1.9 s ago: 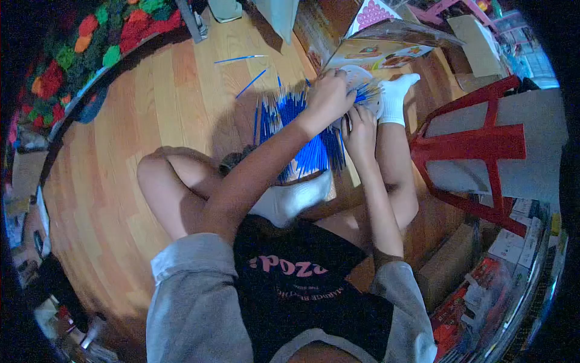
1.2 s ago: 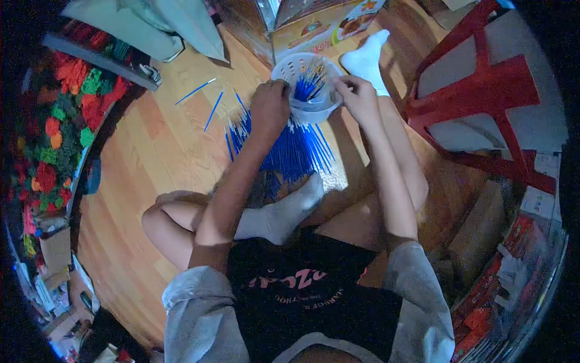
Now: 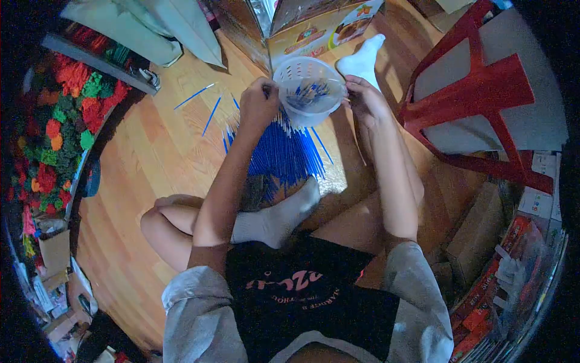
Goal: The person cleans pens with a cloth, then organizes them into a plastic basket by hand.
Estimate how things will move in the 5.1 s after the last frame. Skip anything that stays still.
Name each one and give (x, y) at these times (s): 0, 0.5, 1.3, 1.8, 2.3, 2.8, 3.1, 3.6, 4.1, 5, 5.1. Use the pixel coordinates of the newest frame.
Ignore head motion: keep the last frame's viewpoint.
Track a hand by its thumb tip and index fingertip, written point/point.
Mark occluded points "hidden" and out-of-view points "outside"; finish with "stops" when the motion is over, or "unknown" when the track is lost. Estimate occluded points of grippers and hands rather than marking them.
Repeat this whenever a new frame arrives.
clear plastic bag of blue pens: (313, 91) (315, 84) (323, 84) (311, 96) (314, 97) (317, 86) (319, 87) (302, 81) (315, 84) (315, 81) (308, 75)
left hand: (279, 86)/(274, 87) (280, 79)/(276, 79) (300, 68)/(293, 66) (296, 76)/(291, 75) (292, 76)/(287, 74) (287, 74)/(285, 73) (288, 72)/(285, 74) (282, 74)/(279, 72) (298, 69)/(290, 62) (296, 64)/(294, 56) (283, 64)/(281, 55)
right hand: (348, 81)/(343, 75) (357, 74)/(355, 51) (361, 76)/(362, 53) (314, 91)/(308, 89) (312, 86)/(309, 77) (347, 74)/(348, 83) (344, 74)/(347, 80) (315, 52)/(314, 58) (334, 62)/(331, 68) (353, 60)/(345, 59) (356, 71)/(350, 67)

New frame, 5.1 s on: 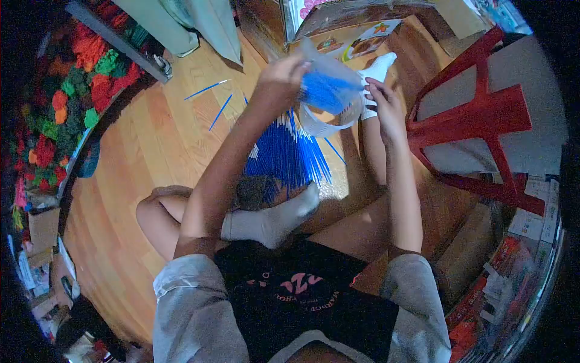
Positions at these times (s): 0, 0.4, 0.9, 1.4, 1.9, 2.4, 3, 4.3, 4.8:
clear plastic bag of blue pens: (328, 83) (264, 116) (236, 152) (238, 150) (240, 151) (251, 153) (256, 153) (298, 117) (344, 82)
left hand: (306, 70)/(304, 61) (220, 109)/(229, 106) (200, 157)/(207, 151) (202, 156)/(210, 153) (206, 157)/(213, 153) (222, 161)/(226, 158) (226, 167)/(226, 156) (269, 107)/(267, 94) (334, 65)/(330, 57)
right hand: (371, 86)/(365, 81) (317, 111)/(315, 106) (290, 137)/(284, 132) (277, 151)/(277, 143) (271, 156)/(274, 150) (276, 139)/(277, 134) (289, 140)/(288, 136) (361, 126)/(348, 113) (382, 127)/(373, 116)

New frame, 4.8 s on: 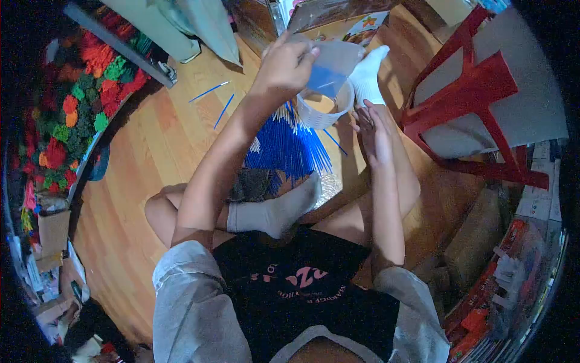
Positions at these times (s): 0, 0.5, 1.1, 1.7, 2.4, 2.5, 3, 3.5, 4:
clear plastic bag of blue pens: (330, 69) (333, 85) (331, 86) (328, 83) (328, 74) (329, 74) (318, 89) stops
gray cloth: (250, 184) (250, 184) (250, 184) (250, 184) (250, 184) (250, 184) (250, 184) (254, 183) (228, 166)
left hand: (317, 53)/(314, 47) (325, 72)/(317, 70) (323, 87)/(315, 87) (309, 69)/(314, 60) (324, 84)/(327, 81) (327, 85)/(328, 80) (267, 104)/(264, 92) (240, 187)/(234, 171) (203, 164)/(203, 159)
right hand: (372, 109)/(364, 102) (344, 108)/(345, 97) (344, 109)/(349, 95) (339, 104)/(352, 81) (322, 108)/(330, 97) (328, 100)/(335, 88) (344, 111)/(352, 97) (266, 154)/(268, 152) (258, 136)/(273, 136)

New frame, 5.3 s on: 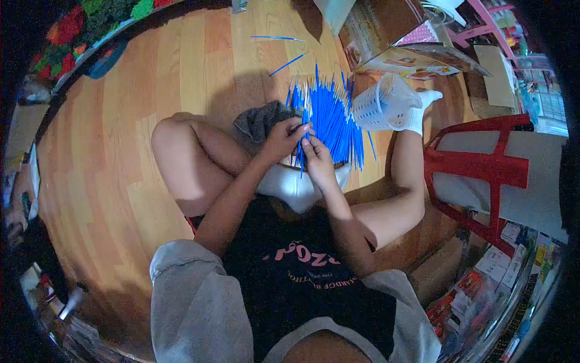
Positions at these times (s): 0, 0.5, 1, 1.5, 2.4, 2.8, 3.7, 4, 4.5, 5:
small bunch of blue pens: (304, 130) (298, 126) (304, 128) (300, 132) (303, 127) (318, 141) stops
left hand: (308, 128)/(310, 127) (300, 118)/(303, 117) (306, 128)/(310, 129) (301, 120)/(303, 124) (274, 101)/(271, 84) (300, 143)/(301, 140) (293, 136)/(292, 132) (296, 138)/(294, 136) (297, 141)/(297, 139) (296, 141)/(293, 141)
right hand: (302, 141)/(298, 140) (297, 146)/(294, 152) (305, 138)/(299, 139) (298, 144)/(294, 148) (318, 147)/(313, 154) (346, 146)/(349, 147) (347, 145)/(348, 147) (347, 148)/(348, 151) (346, 148)/(347, 150) (340, 144)/(341, 144)

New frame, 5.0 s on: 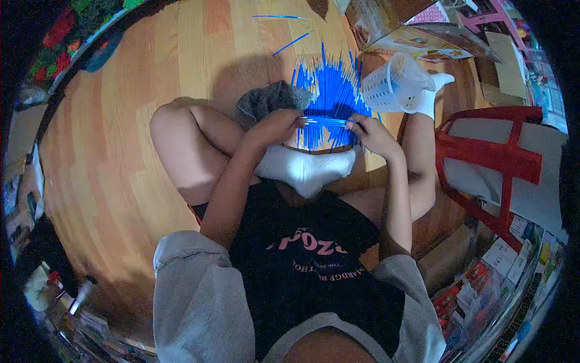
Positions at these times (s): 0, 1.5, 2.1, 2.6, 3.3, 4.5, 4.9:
gray cloth: (270, 99) (313, 76) (338, 75) (345, 81) (323, 101) (332, 118) (352, 116)
small bunch of blue pens: (323, 121) (299, 95) (314, 96) (319, 99) (337, 80) (402, 60) (414, 66)
left hand: (302, 123)/(299, 122) (294, 102)/(294, 98) (301, 105)/(300, 104) (302, 109)/(300, 107) (305, 103)/(303, 108) (369, 53)/(365, 51) (398, 42)/(392, 42)
right hand: (350, 126)/(350, 126) (311, 82)/(315, 76) (343, 75)/(351, 67) (351, 80)/(359, 74) (331, 99)/(329, 89) (329, 130)/(331, 116) (344, 133)/(346, 118)

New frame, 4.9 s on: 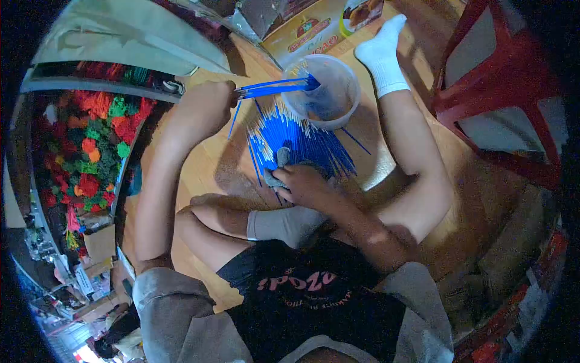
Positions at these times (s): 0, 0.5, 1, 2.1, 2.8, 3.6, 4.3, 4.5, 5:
gray cloth: (283, 169) (279, 172) (278, 177) (297, 145) (290, 152) (286, 162) (279, 190) (280, 193) (291, 189)
small bunch of blue pens: (275, 87) (302, 78) hidden hidden hidden hidden hidden hidden hidden
small bunch of blue pens: hidden hidden hidden (258, 155) (266, 177) (275, 162) (264, 166) (265, 170) (251, 170)
left hand: (222, 100)/(225, 100) (275, 69)/(270, 67) (315, 81)/(307, 72) (283, 170)/(273, 173) (271, 163)/(271, 165) (277, 169)/(268, 168) (256, 160)/(256, 159) (256, 166)/(256, 167) (233, 163)/(234, 168)
right hand: (279, 191)/(277, 175) (279, 194)/(276, 179) (277, 195)/(275, 179) (292, 156)/(301, 141) (286, 148)/(290, 137) (280, 157)/(277, 147) (272, 173)/(266, 161) (270, 181)/(263, 169) (275, 179)/(268, 167)

